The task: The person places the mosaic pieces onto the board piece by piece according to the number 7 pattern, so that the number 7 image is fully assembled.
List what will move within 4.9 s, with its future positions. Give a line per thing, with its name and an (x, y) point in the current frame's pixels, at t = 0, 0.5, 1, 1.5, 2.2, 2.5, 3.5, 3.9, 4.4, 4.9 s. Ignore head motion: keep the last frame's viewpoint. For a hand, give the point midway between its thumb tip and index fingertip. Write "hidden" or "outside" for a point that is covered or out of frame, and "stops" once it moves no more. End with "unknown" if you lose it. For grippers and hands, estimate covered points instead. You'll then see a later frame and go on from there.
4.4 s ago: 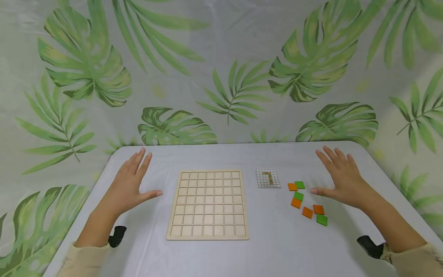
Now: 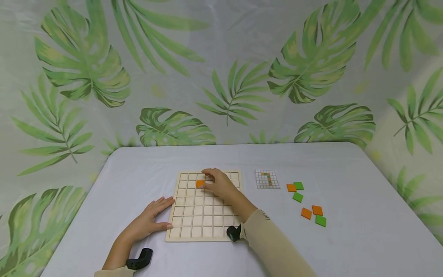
green square mosaic tile: (298, 197) (298, 197) (298, 197) (298, 197) (296, 195) (283, 185) (216, 171) (210, 182) stops
right hand: (205, 177) (231, 169) (279, 181) (297, 194) (299, 194) (287, 186) (220, 171) (213, 181) (212, 181) (229, 172)

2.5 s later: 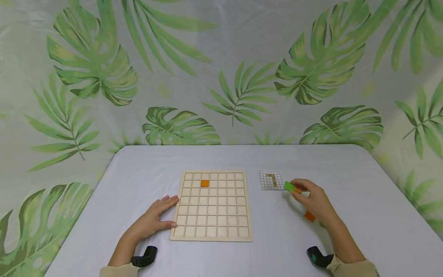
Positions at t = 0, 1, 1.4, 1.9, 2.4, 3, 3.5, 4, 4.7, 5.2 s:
green square mosaic tile: (289, 186) (221, 171) (215, 182) stops
orange square mosaic tile: (297, 190) (297, 190) (297, 190) (297, 190) (297, 190) (296, 190) (296, 190) (296, 188) (256, 168) (226, 170)
right hand: (293, 187) (225, 171) (218, 181) (217, 181) (234, 172) (282, 178) (296, 187) (297, 187) (258, 168) (229, 170)

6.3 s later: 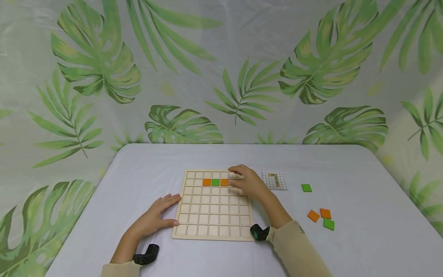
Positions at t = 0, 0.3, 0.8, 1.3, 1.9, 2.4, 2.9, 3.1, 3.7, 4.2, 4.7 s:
green square mosaic tile: (329, 224) (329, 224) (329, 224) (329, 224) (328, 225) (325, 221) (287, 196) (266, 189) (232, 189) (225, 191) (224, 191)
right hand: (231, 176) (248, 174) (289, 189) (315, 211) (330, 225) (327, 220) (290, 196) (270, 189) (235, 187) (228, 190) (239, 180)

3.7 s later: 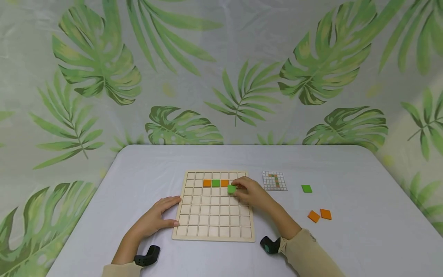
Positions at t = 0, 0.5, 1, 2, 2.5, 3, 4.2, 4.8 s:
orange square mosaic tile: (314, 216) (314, 216) (314, 216) (314, 216) (313, 217) (303, 206) (225, 200) (224, 201)
right hand: (235, 188) (228, 191) (239, 181) (308, 211) (315, 216) (305, 206) (228, 199) (234, 193)

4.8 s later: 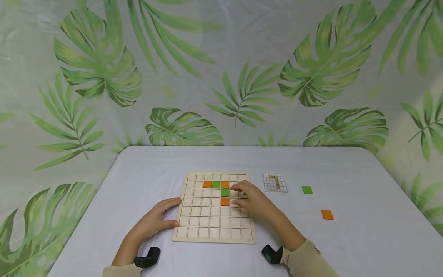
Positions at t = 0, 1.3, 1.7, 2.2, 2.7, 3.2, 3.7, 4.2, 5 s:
green square mosaic tile: (307, 189) (307, 190) (304, 188) (274, 182) (237, 198) (227, 210) stops
right hand: (234, 194) (309, 189) (306, 186) (276, 184) (240, 199) (228, 211) (229, 207) (258, 199) (318, 209)

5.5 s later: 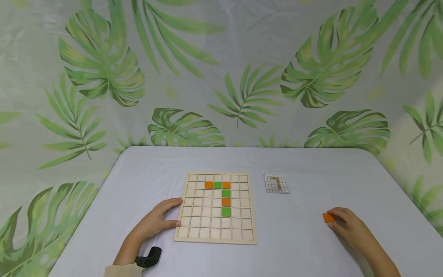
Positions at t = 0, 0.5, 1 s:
orange square mosaic tile: (329, 218) (314, 212) (270, 206)
right hand: (328, 217) (314, 213) (272, 208)

